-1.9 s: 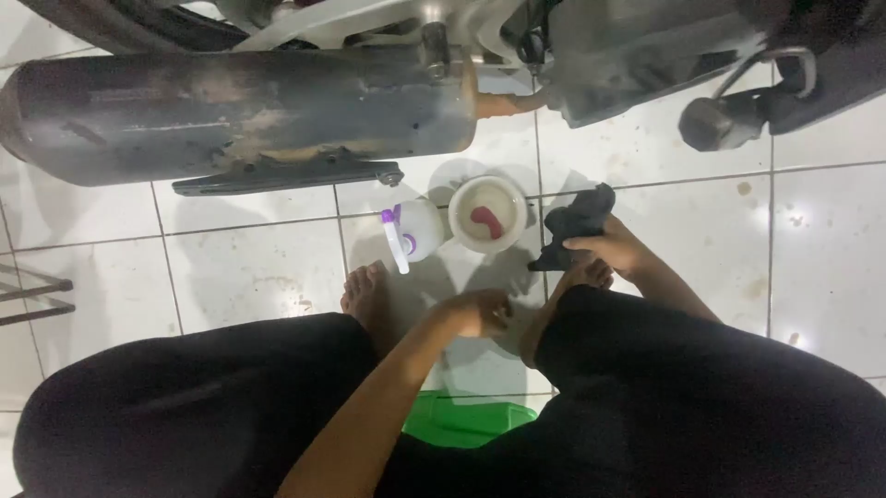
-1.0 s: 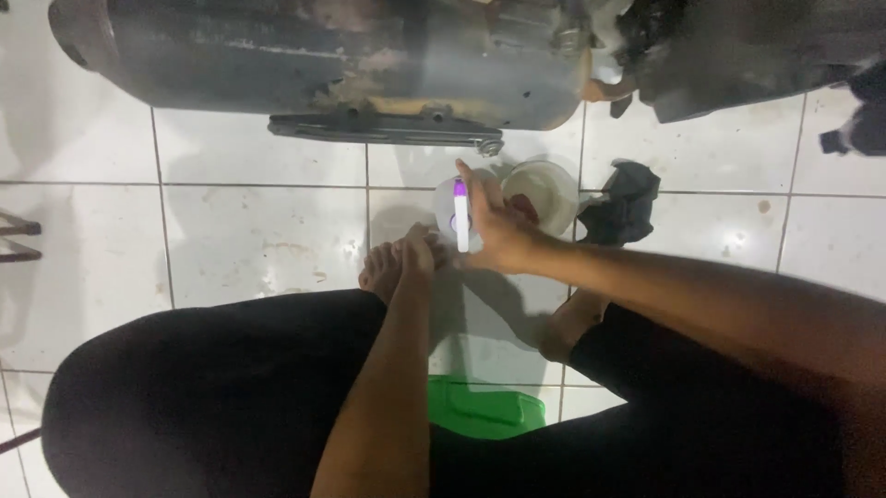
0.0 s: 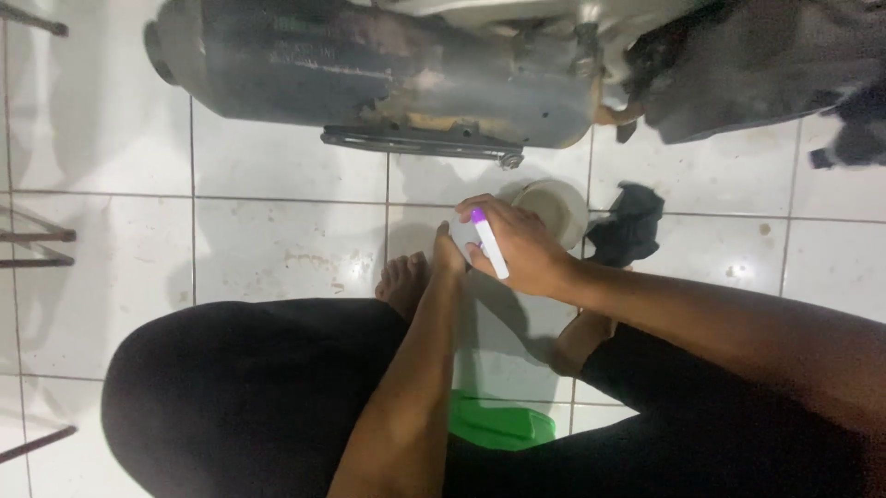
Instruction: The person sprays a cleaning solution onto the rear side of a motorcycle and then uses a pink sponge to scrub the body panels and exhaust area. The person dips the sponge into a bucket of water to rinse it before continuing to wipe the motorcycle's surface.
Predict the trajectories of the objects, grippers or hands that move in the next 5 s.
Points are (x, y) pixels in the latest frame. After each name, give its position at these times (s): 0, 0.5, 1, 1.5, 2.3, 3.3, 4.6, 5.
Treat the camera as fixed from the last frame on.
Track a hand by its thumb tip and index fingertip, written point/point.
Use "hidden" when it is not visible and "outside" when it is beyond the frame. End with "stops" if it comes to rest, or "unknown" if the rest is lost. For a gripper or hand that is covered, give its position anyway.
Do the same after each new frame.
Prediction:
white spray bottle with purple nozzle: (473, 239) (524, 264) hidden hidden hidden outside outside outside
left hand: (445, 217)/(457, 229) (480, 156)/(502, 162) unknown
right hand: (469, 246)/(464, 220) (474, 267)/(465, 184) unknown

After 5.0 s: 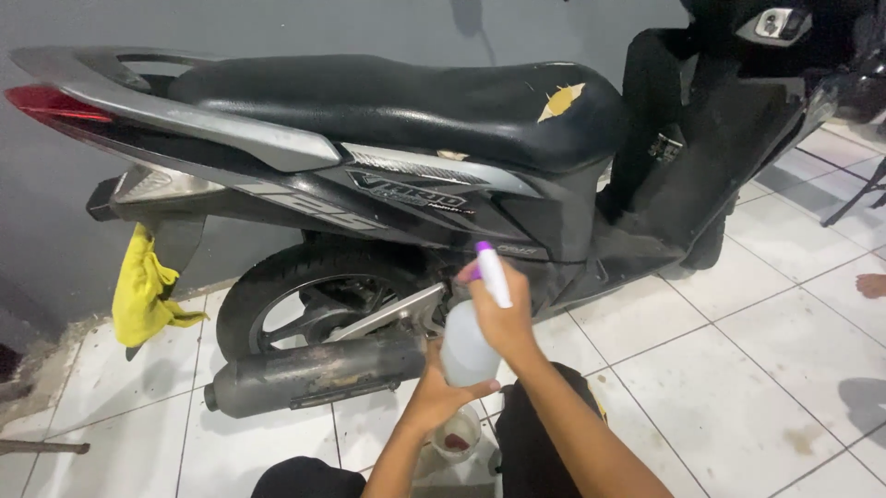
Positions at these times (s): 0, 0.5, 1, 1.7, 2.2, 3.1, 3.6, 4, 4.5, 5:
white spray bottle with purple nozzle: (472, 329) (464, 341) (452, 359) (500, 371) (489, 361) (481, 356) (462, 367) (413, 388) (377, 419) (385, 440)
left hand: (496, 384)/(451, 340) (487, 395)/(446, 346) (488, 405)/(443, 358) (520, 425)/(484, 383) (514, 408)/(468, 364) (507, 399)/(462, 354) (496, 408)/(451, 368) (445, 434)/(407, 370) (408, 480)/(391, 459) (411, 447)/(384, 433)
right hand: (475, 281)/(462, 279) (476, 297)/(464, 293) (448, 323)/(437, 318) (509, 320)/(505, 322) (495, 322)/(484, 316) (490, 314)/(479, 313) (461, 325)/(448, 320) (396, 351)/(412, 337) (363, 408)/(377, 403) (376, 431)/(383, 414)

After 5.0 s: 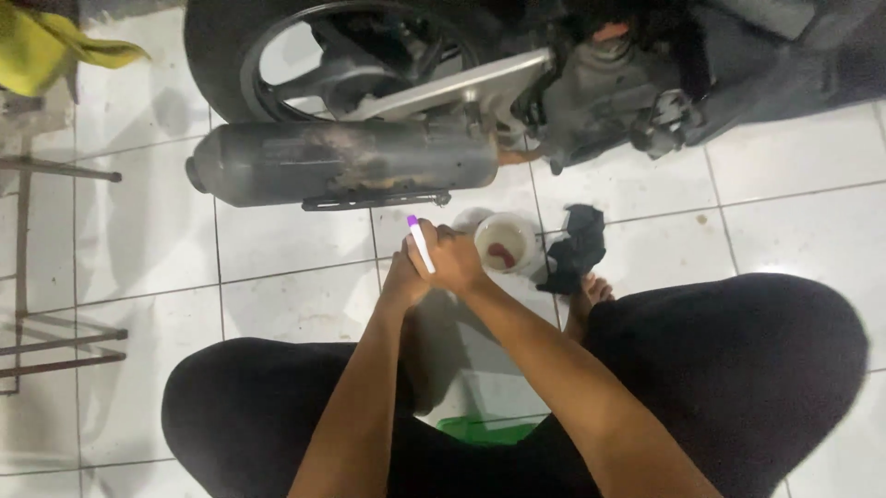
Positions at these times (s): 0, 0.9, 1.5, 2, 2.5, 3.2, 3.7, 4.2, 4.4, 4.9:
white spray bottle with purple nozzle: (421, 249) (427, 238) stops
pink sponge: (500, 255) (500, 255) (494, 248) (488, 242) (494, 243) hidden hidden hidden hidden (493, 231)
left hand: (451, 269)/(421, 242) (436, 257)/(412, 221) (473, 303)/(470, 308) (484, 254)/(483, 261) (486, 254)/(484, 264) (486, 253)/(487, 263) (484, 250)/(484, 263) (486, 252)/(487, 264) (489, 258)/(488, 265) (484, 246)/(481, 250)
right hand: (411, 245)/(422, 226) (424, 258)/(428, 229) (496, 252)/(502, 238) (500, 242)/(499, 245) (501, 245)/(502, 237) (499, 246)/(499, 232) (501, 258)/(501, 257) (506, 248)/(508, 238) (496, 245)/(501, 244) (494, 250)/(489, 228)

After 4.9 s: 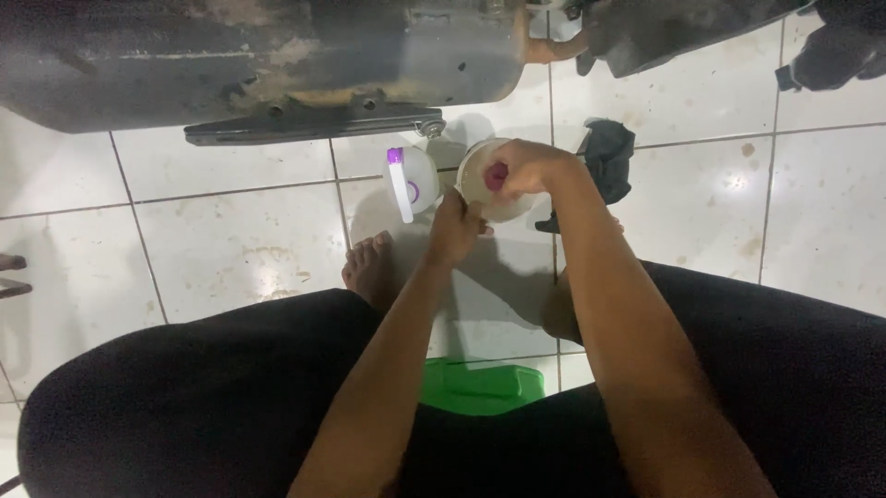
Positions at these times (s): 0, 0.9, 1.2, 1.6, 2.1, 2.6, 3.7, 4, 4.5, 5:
small white water bucket with handle: (498, 180) (505, 161) (508, 158) (509, 162) (525, 150) (526, 154) (523, 164) (518, 165) (512, 163) (508, 166)
pink sponge: (496, 176) (492, 162) (495, 161) (497, 169) (516, 149) (508, 167) (503, 181) (504, 167) (504, 164) (502, 154)
left hand: (482, 197)/(477, 199) (483, 190)/(489, 188) (484, 189)/(488, 184) (485, 194)/(485, 193) (498, 178)/(498, 176) (497, 187)/(500, 187) (496, 188)/(495, 185) (489, 185)/(490, 187) (486, 184)/(484, 186) (481, 182)/(484, 186)
right hand: (495, 204)/(489, 167) (492, 175)/(482, 155) (492, 171)/(482, 160) (499, 166)/(496, 167) (509, 171)/(505, 154) (508, 173)/(512, 155) (501, 178)/(508, 162) (504, 181)/(513, 172) (498, 179)/(510, 170) (500, 163)/(511, 157)

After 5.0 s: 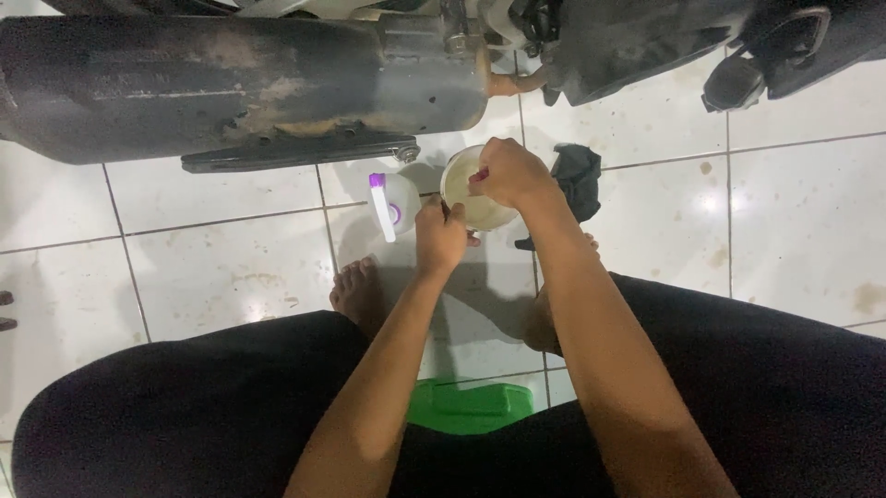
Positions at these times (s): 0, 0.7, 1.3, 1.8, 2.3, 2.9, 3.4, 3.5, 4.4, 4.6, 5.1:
small white water bucket with handle: (482, 188) (476, 200) (475, 204) (474, 207) (478, 226) stops
pink sponge: (478, 178) (479, 182) (481, 180) (477, 205) (498, 181) hidden hidden hidden hidden hidden hidden
left hand: (458, 204)/(462, 208) (456, 214)/(455, 212) (461, 216)/(453, 211) (467, 226)/(457, 226) (483, 321)/(473, 319) (139, 190)/(124, 86) (164, 181)/(115, 122) (153, 182)/(100, 118) (149, 171)/(110, 109) (139, 171)/(101, 107) (143, 159)/(108, 103)
right hand: (478, 187)/(487, 182) (468, 197)/(478, 188) (470, 192)/(481, 190) (467, 215)/(475, 206) (474, 247)/(478, 230) unknown

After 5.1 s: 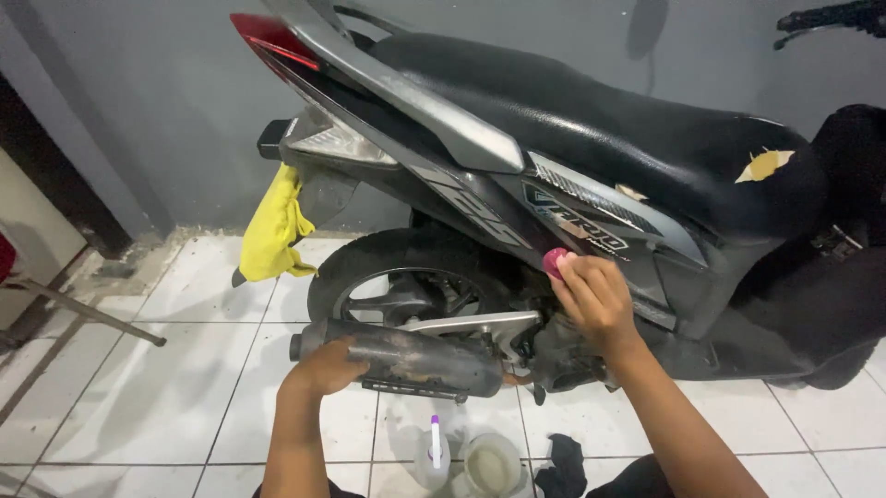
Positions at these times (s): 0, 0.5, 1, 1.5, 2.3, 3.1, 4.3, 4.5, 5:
pink sponge: (556, 263) (555, 245) (548, 228) (554, 202) (577, 188) (642, 222) (711, 267) (680, 248) (698, 257)
right hand: (555, 268)/(556, 270) (552, 256)/(559, 249) (546, 242)/(554, 230) (552, 212)/(562, 199) (568, 191)/(581, 172) (638, 214)/(641, 208) (711, 258)/(719, 257) (673, 246)/(688, 238) (694, 250)/(706, 244)

